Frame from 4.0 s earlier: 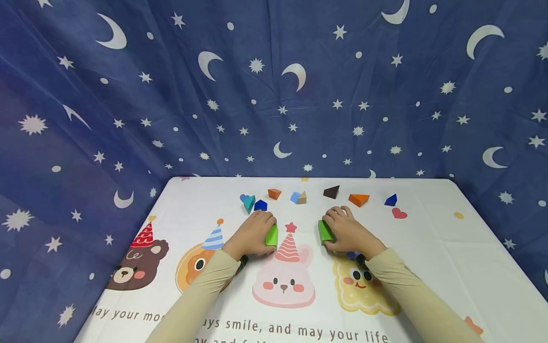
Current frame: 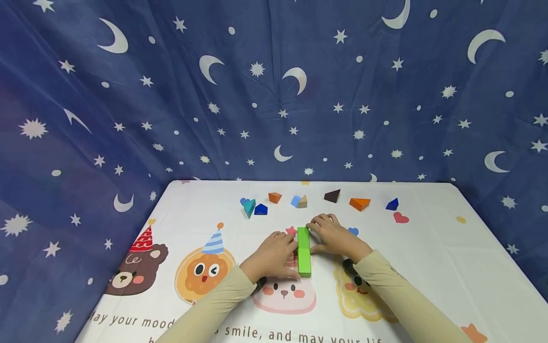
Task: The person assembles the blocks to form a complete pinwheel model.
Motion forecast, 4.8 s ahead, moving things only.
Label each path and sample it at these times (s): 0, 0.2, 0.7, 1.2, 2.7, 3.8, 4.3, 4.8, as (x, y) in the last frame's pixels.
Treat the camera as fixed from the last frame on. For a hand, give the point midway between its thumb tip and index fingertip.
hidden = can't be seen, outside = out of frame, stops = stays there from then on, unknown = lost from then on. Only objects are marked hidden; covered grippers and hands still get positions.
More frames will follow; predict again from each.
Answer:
small tan wooden triangular block: (303, 203) (303, 203) (303, 203) (303, 203) (305, 218) (301, 223) stops
right hand: (307, 239) (313, 234) (317, 209) (305, 201) (306, 216) (302, 224) stops

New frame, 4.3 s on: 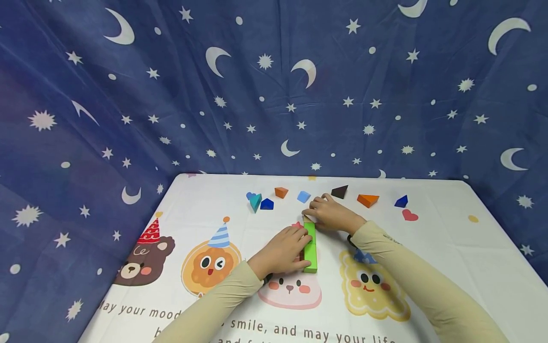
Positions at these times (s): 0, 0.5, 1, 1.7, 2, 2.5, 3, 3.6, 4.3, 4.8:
large orange triangular block: (368, 200) (368, 200) (368, 200) (366, 200) (366, 200) (353, 206) (341, 211) (320, 213) (314, 217) (314, 217)
right hand: (307, 219) (308, 219) (334, 212) (369, 202) (370, 202) (356, 209) (343, 212) (323, 215) (316, 218) (315, 220)

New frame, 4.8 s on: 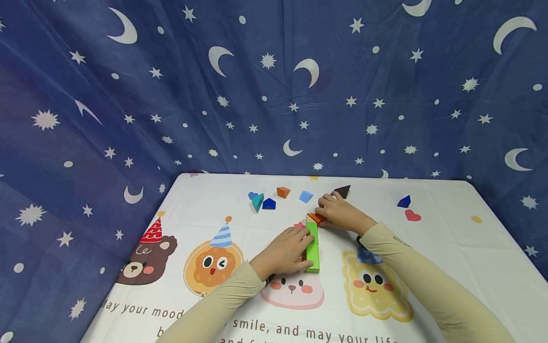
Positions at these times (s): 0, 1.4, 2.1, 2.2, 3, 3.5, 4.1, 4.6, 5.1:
dark blue triangular block: (404, 202) (404, 202) (404, 202) (404, 202) (404, 202) (404, 202) (404, 203) (399, 206) (393, 208)
right hand: (317, 220) (320, 220) (320, 220) (319, 220) (363, 205) (400, 203) (404, 202) (399, 205) (395, 207)

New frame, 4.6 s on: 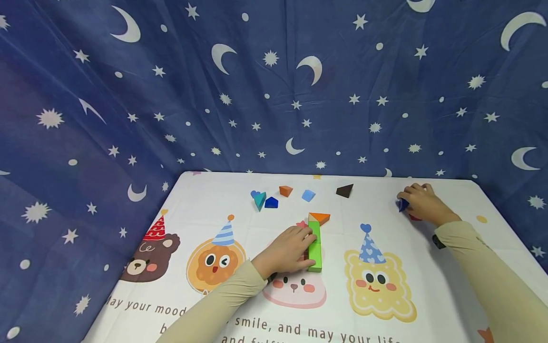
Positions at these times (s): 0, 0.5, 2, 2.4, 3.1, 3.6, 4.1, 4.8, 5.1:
dark blue triangular block: (402, 205) (397, 207) (335, 208) (322, 208) (315, 210) stops
right hand: (402, 205) (398, 206) (338, 208) (325, 206) (318, 209) (316, 209) (315, 209) (328, 198) (344, 192)

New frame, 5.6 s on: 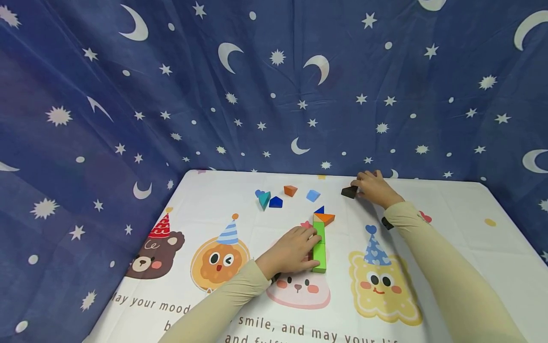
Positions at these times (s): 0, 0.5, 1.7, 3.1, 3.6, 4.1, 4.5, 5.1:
dark brown triangular block: (349, 191) (338, 197) (318, 202) stops
right hand: (353, 192) (342, 196) (321, 200) (318, 202) (318, 202) (324, 199) (331, 208) (325, 229)

